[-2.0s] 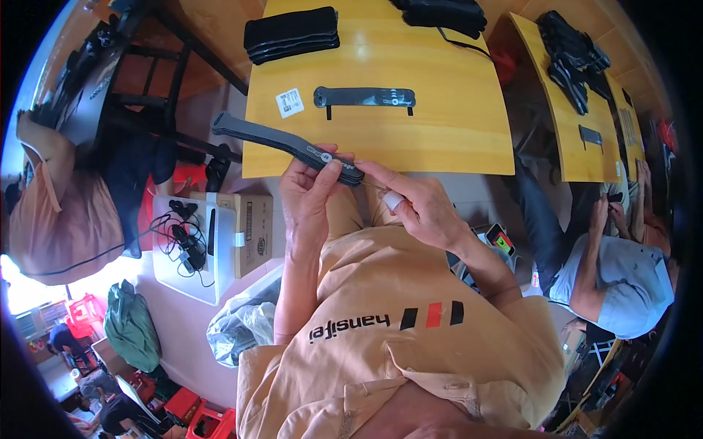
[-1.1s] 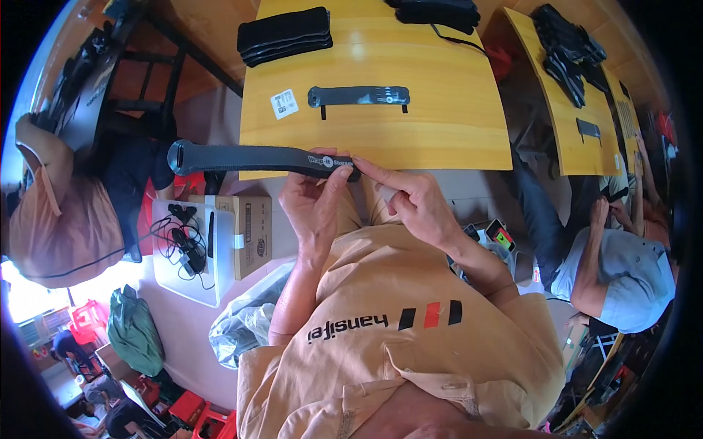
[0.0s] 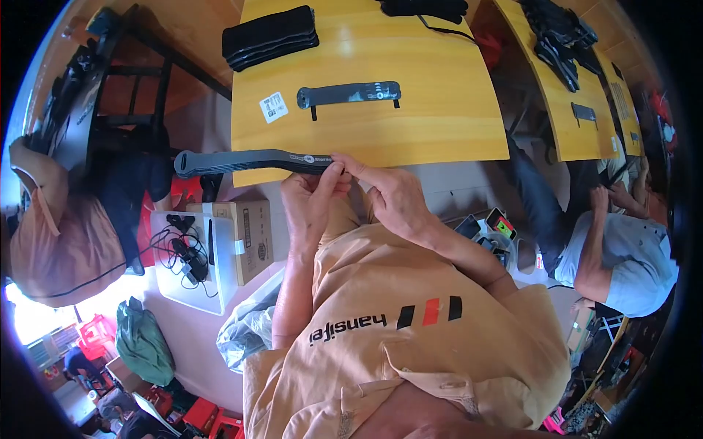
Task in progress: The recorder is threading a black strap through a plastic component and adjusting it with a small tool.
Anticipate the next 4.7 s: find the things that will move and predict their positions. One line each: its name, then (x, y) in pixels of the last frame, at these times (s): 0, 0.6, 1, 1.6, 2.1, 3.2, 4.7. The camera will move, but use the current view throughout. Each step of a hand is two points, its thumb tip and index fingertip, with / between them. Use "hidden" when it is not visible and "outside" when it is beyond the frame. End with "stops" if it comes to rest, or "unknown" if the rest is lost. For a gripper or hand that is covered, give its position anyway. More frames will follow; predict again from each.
bundle of black hook-and-loop straps: (259, 160) (268, 140) (276, 138) (283, 131) (274, 135) (296, 133) (350, 159)
small screwdriver with orange and black handle: hidden (378, 195) (378, 194) (377, 193) (348, 170) (381, 185) hidden
left hand: (337, 164)/(337, 161) (338, 176)/(338, 191) (341, 168)/(342, 184) (337, 169)/(336, 186) (334, 159)/(335, 180) (344, 165)/(338, 186) (357, 219)/(342, 244)
right hand: (375, 183)/(343, 153) (380, 195)/(342, 167) (373, 186)/(345, 154) (372, 195)/(335, 167) (370, 172)/(343, 140) (376, 182)/(343, 154) (371, 231)/(375, 223)

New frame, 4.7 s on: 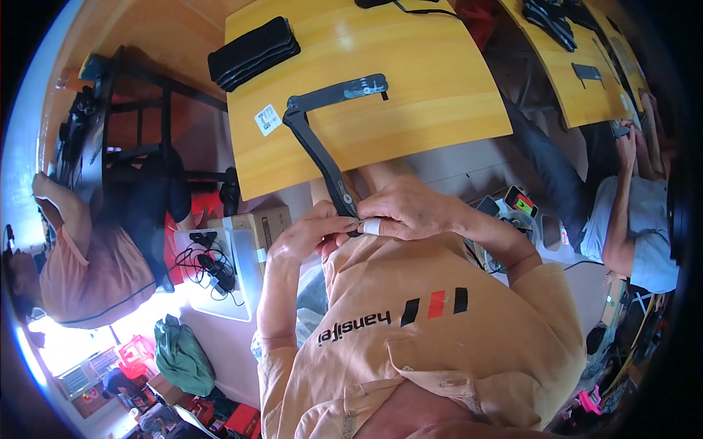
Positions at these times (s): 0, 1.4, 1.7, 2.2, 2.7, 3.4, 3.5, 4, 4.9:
bundle of black hook-and-loop straps: (324, 164) (347, 190) (320, 240) (252, 168) stops
single black hook-and-loop strap: hidden (358, 210) (420, 144) (473, 50) (432, 51) (435, 118) (442, 114) (390, 145) (346, 112)
small screwdriver with orange and black handle: hidden hidden hidden hidden hidden (521, 90) (518, 94) (460, 121) (415, 88)
left hand: (352, 217)/(341, 243) (358, 238)/(362, 258) (283, 295)/(290, 289) (264, 188)/(271, 208) (281, 180)/(296, 194) (228, 411)/(361, 409) (197, 393)/(289, 403) (312, 235)/(311, 155) (299, 127)/(298, 125)
right hand: (366, 228)/(370, 219) (384, 218)/(397, 221) (472, 87)/(473, 100) (511, 64)/(528, 71) (488, 72)/(494, 67) (488, 98)/(485, 86) (485, 110)/(478, 90) (434, 142)/(421, 133) (393, 98)/(394, 94)

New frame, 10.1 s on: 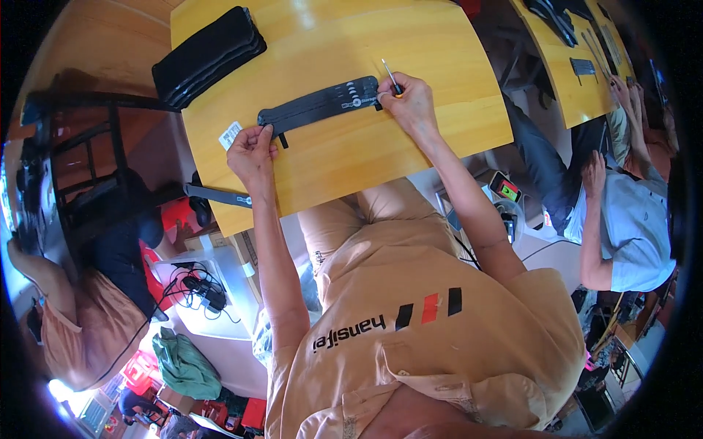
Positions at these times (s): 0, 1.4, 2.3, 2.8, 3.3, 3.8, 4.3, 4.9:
bundle of black hook-and-loop straps: (225, 196) (225, 196) (225, 196) (225, 198) (260, 211) (248, 226) (232, 248) (225, 260)
small screwdriver with orange and black handle: (395, 86) (395, 84) (408, 82) (401, 83) (349, 217) (378, 224) (353, 249) (353, 239)
left hand: (268, 126)/(267, 130) (378, 123)/(343, 83) (267, 175)/(242, 177) (235, 194)/(237, 202) (281, 201)/(276, 190) (279, 222)/(284, 204) (279, 242)/(283, 222) (291, 248)/(280, 226)
right hand: (385, 94)/(384, 92) (402, 93)/(403, 85) (411, 90)/(410, 79) (405, 94)/(405, 84) (328, 227)/(308, 209) (353, 207)/(331, 207) (374, 244)/(326, 231) (389, 231)/(329, 227)

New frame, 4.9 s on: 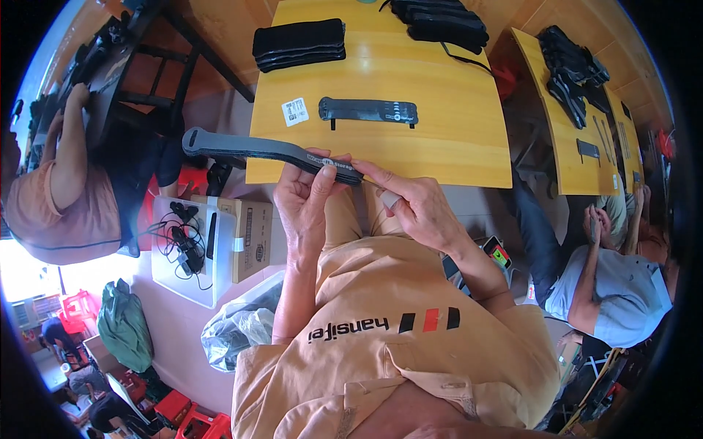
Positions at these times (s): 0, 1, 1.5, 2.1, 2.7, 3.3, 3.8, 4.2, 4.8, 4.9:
bundle of black hook-and-loop straps: (275, 149) (270, 164) (276, 162) (279, 150) (284, 136) (299, 124) (290, 122) (306, 116) (311, 121) (309, 122)
small screwdriver with orange and black handle: (375, 187) (373, 178) hidden hidden hidden (383, 197) (385, 198) (387, 199) (372, 189) (370, 188)
left hand: (329, 165)/(325, 152) (334, 168)/(326, 155) (339, 164)/(327, 149) (347, 167)/(351, 166) (345, 161)/(350, 166) (342, 167)/(347, 184) (345, 162)/(347, 178) (347, 166)/(347, 188) stops
right hand: (402, 196)/(363, 163) (383, 186)/(358, 154) (377, 184)/(360, 153) (379, 192)/(365, 160) (378, 186)/(354, 155) (379, 194)/(349, 175) (367, 186)/(354, 150) (380, 191)/(348, 168) (376, 189)/(361, 154) (373, 193)/(357, 158)

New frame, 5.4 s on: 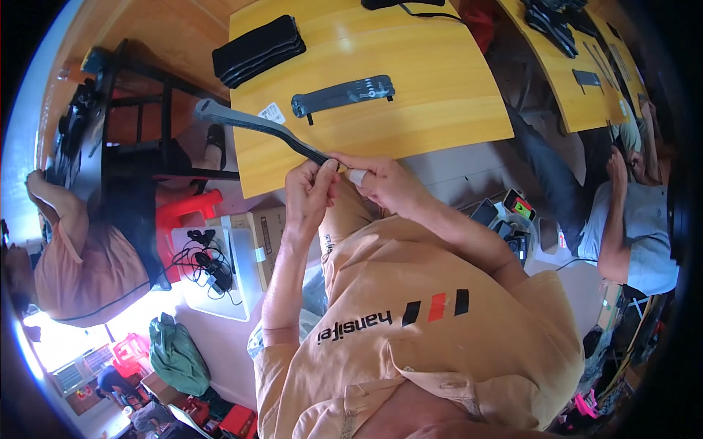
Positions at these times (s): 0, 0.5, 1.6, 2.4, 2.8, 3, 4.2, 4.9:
bundle of black hook-and-loop straps: (272, 128) (274, 128) (267, 136) (277, 139) (282, 133) (282, 137) (346, 140) (357, 141)
small screwdriver with orange and black handle: (344, 171) (347, 169) (351, 169) (352, 169) (352, 169) (353, 169) hidden (378, 170)
left hand: (332, 160)/(336, 180) (334, 158)/(339, 178) (339, 161)/(345, 180) (330, 162)/(337, 185) (332, 160)/(336, 182) (338, 163)/(342, 186) (363, 208)/(355, 233) (365, 189)/(364, 218)
right hand: (359, 179)/(332, 154) (363, 173)/(333, 147) (371, 182)/(338, 153) (372, 176)/(339, 152) (373, 172)/(339, 149) (374, 181)/(339, 156) (379, 219)/(385, 221) (376, 187)/(389, 202)

